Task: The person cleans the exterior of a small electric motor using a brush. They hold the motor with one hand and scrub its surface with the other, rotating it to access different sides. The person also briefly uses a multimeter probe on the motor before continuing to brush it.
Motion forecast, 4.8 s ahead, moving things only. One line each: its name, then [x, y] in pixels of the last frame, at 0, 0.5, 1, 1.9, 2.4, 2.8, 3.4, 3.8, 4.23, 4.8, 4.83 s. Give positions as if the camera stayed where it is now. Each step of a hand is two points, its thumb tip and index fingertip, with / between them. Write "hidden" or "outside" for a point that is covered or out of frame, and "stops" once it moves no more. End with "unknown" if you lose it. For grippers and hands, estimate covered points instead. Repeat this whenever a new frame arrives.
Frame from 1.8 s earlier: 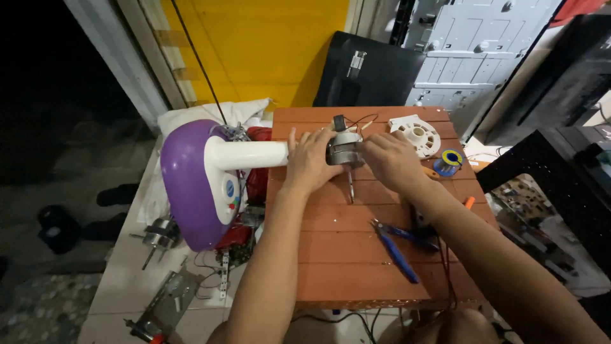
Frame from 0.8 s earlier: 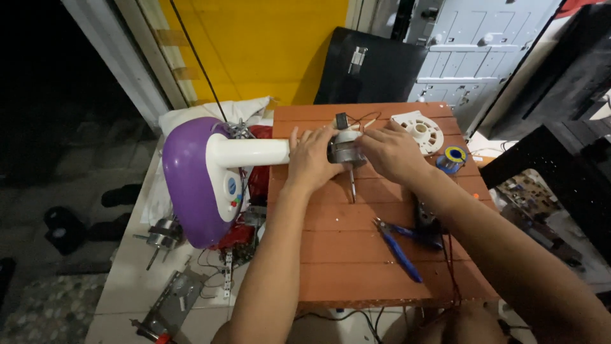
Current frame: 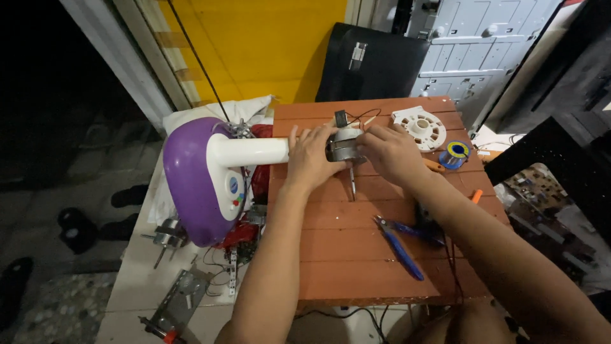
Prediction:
left hand: [345, 167]/[338, 132] [343, 167]/[337, 132] [352, 165]/[337, 132] [364, 161]/[338, 128] [358, 162]/[340, 133] [356, 162]/[339, 133] [353, 165]/[340, 133] [354, 165]/[340, 131] [356, 166]/[340, 132] [349, 165]/[340, 132] [350, 165]/[340, 132]
right hand: [360, 144]/[362, 148] [362, 155]/[366, 157] [362, 145]/[362, 142] [385, 135]/[387, 131] [364, 144]/[365, 145] [366, 148]/[364, 149] [365, 148]/[366, 147] [366, 149]/[367, 150] [366, 149]/[364, 146] [360, 155]/[365, 157] [360, 153]/[364, 155]

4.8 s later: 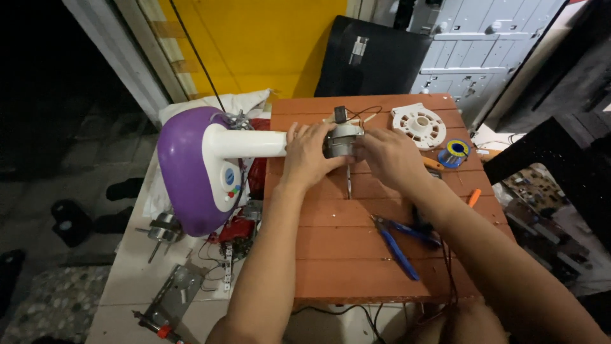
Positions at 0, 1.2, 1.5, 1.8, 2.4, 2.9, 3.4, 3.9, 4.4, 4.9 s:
purple and white desk fan with exposed motor: [239, 144] [236, 157] [238, 157] [237, 158] [236, 157] [237, 156] [239, 154] [245, 154] stops
small grey strip of sandpaper: hidden hidden hidden hidden hidden hidden [382, 148] [370, 154] [362, 162] [364, 160]
left hand: [347, 161]/[337, 127] [344, 157]/[336, 127] [349, 159]/[336, 128] [350, 159]/[336, 129] [344, 157]/[335, 130] [344, 158]/[335, 129] [360, 161]/[336, 128] [358, 148]/[337, 129] [360, 159]/[336, 129] [349, 149]/[336, 127]
right hand: [357, 149]/[361, 151] [356, 152]/[363, 145] [365, 151]/[368, 144] [363, 150]/[367, 145] [351, 151]/[352, 146] [363, 146]/[365, 143] [388, 134]/[392, 134] [373, 143]/[376, 140] [373, 149]/[375, 147] [369, 149]/[372, 146]

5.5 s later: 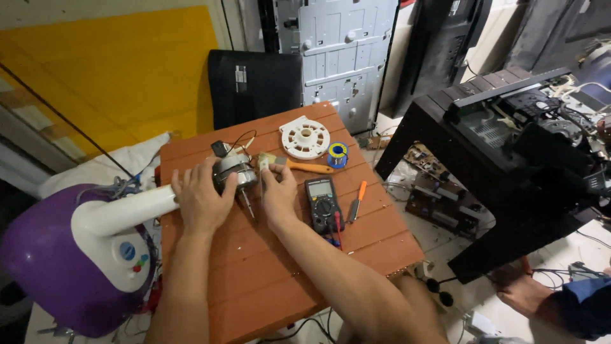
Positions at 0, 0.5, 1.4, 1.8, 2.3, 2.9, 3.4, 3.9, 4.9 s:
small grey strip of sandpaper: [264, 176] [263, 165] [259, 195] [258, 196] [258, 176] [252, 166] [253, 168] [252, 171] [247, 164]
left hand: [235, 175]/[218, 160] [248, 189]/[218, 158] [243, 184]/[218, 160] [245, 186]/[220, 160] stops
right hand: [265, 169]/[269, 166] [267, 166]/[268, 163] [255, 181]/[258, 176] [254, 182]/[257, 177] [259, 178]/[261, 172] [257, 172]/[256, 166] [258, 178]/[256, 172] [254, 174]/[250, 169] [252, 170]/[254, 171]

